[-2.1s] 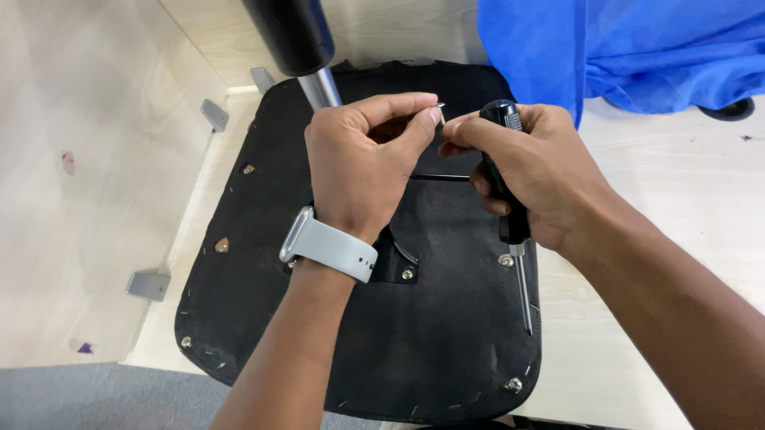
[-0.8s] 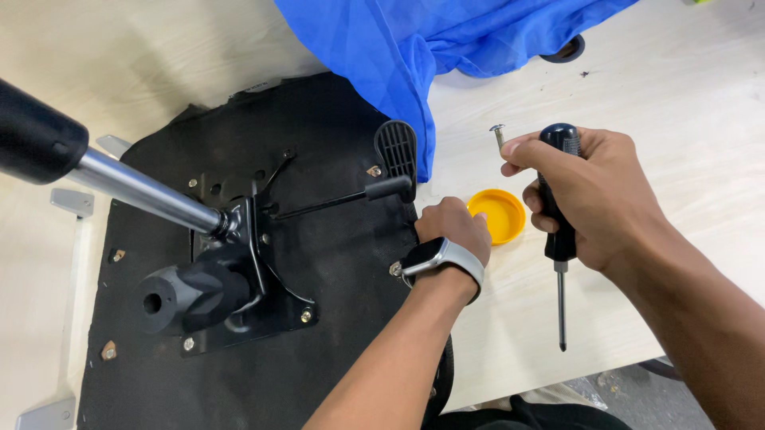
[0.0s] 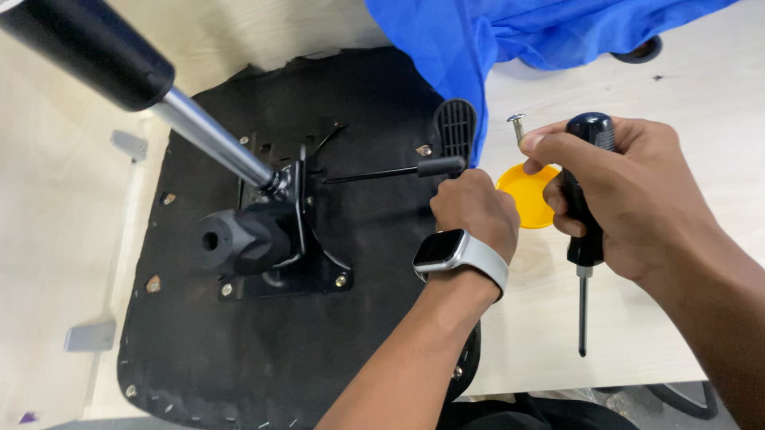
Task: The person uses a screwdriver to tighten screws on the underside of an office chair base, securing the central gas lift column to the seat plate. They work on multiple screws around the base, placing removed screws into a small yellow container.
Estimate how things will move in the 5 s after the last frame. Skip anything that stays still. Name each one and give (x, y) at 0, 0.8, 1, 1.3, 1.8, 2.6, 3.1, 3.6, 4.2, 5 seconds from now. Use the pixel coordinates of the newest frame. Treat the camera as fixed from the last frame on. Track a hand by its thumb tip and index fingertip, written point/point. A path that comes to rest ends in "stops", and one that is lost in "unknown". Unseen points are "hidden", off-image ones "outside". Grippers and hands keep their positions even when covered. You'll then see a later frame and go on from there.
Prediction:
black-handled screwdriver: (586, 236) (478, 288) (477, 291) (427, 226) (434, 213) (437, 214) (360, 164) (224, 173) outside outside
silver screw: (518, 128) (389, 213) (386, 224) (392, 233) (390, 241) stops
small round yellow container: (528, 196) (391, 225) (391, 231) stops
left hand: (501, 194)/(489, 207) (365, 231)/(361, 236) (365, 237)/(364, 247) (366, 237)/(363, 245) (365, 233)/(360, 246) (290, 242)/(302, 262) (238, 243)/(243, 254) (150, 256)/(144, 247) (85, 247)/(104, 240) (103, 236)/(118, 229)
right hand: (534, 146)/(533, 154) (398, 220)/(422, 237) (400, 233)/(422, 245) (403, 238)/(423, 237) (405, 229)/(426, 235) (420, 141)/(404, 137) (337, 124)/(358, 56) (194, 138)/(225, 71) outside (3, 229)/outside

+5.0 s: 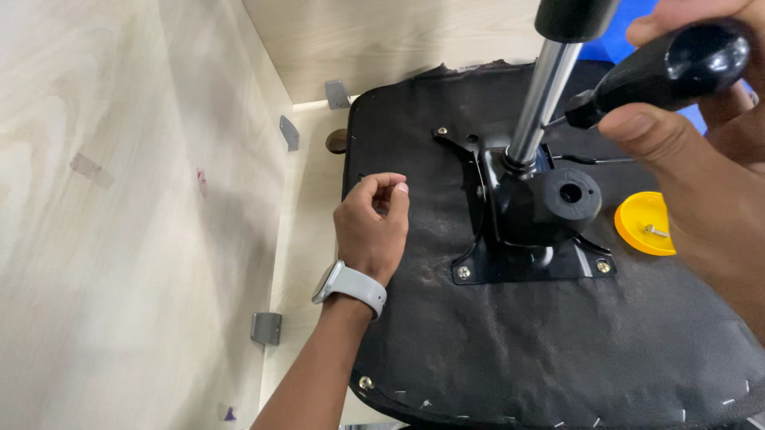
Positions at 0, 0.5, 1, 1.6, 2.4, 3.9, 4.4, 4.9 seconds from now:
black-handled screwdriver: (622, 93) (592, 82) (573, 66) (499, 21) (429, 50) (418, 53) (418, 51) (417, 45)
left hand: (401, 185)/(403, 181) (412, 187)/(413, 183) (413, 194)/(410, 187) (410, 169)/(403, 159) (431, 123)/(432, 112) stops
right hand: (606, 122)/(646, 57) (576, 103)/(605, 73) (548, 93)/(582, 24) (492, 12)/outside (432, 34)/(439, 10) (419, 28)/(427, 14) (414, 20)/(419, 10) outside/(419, 6)

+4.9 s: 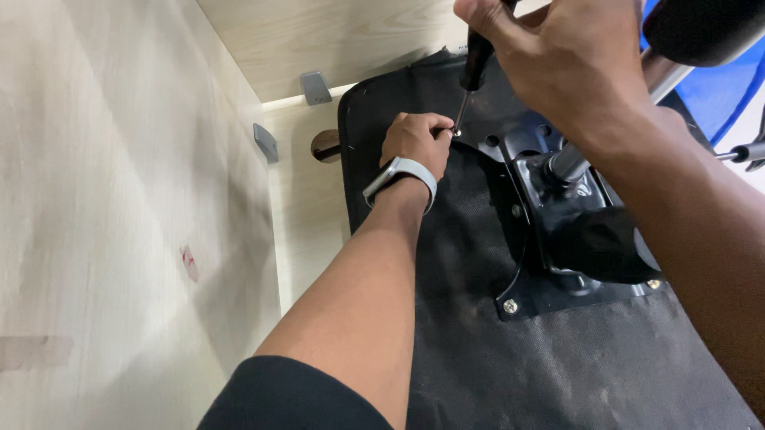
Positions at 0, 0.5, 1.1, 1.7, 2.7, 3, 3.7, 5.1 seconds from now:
black-handled screwdriver: (476, 60) (480, 58) (478, 39) (483, 42) (477, 39) (478, 33) (473, 43) (482, 46)
left hand: (447, 131)/(450, 124) (446, 135)/(451, 126) (448, 131)/(438, 117) (465, 157)/(430, 120) (467, 165)/(430, 128) (468, 171)/(433, 132) (468, 181)/(432, 138) (470, 187)/(431, 135)
right hand: outside/(476, 4) outside outside outside outside outside (468, 4)/outside (506, 11)/outside

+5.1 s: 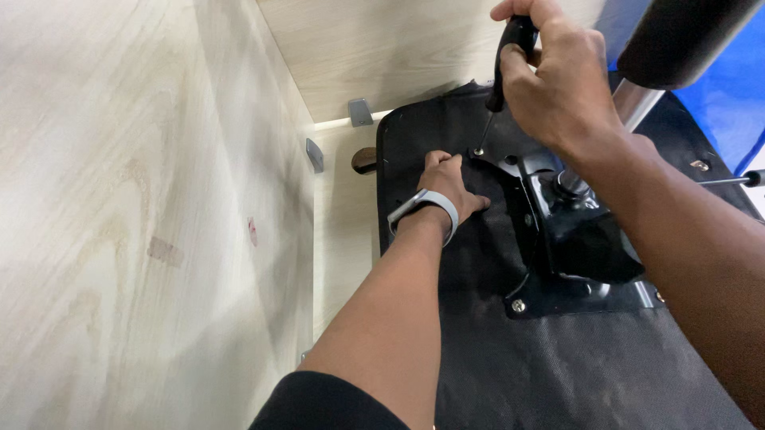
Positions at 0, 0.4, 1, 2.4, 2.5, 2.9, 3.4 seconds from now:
black-handled screwdriver: (500, 86) (491, 91) stops
right hand: (520, 60)/(509, 30) (491, 61)/(481, 25) (470, 57)/(487, 16) (497, 59)/(486, 10) (502, 60)/(492, 19) (484, 55)/(480, 25) (508, 54)/(493, 11)

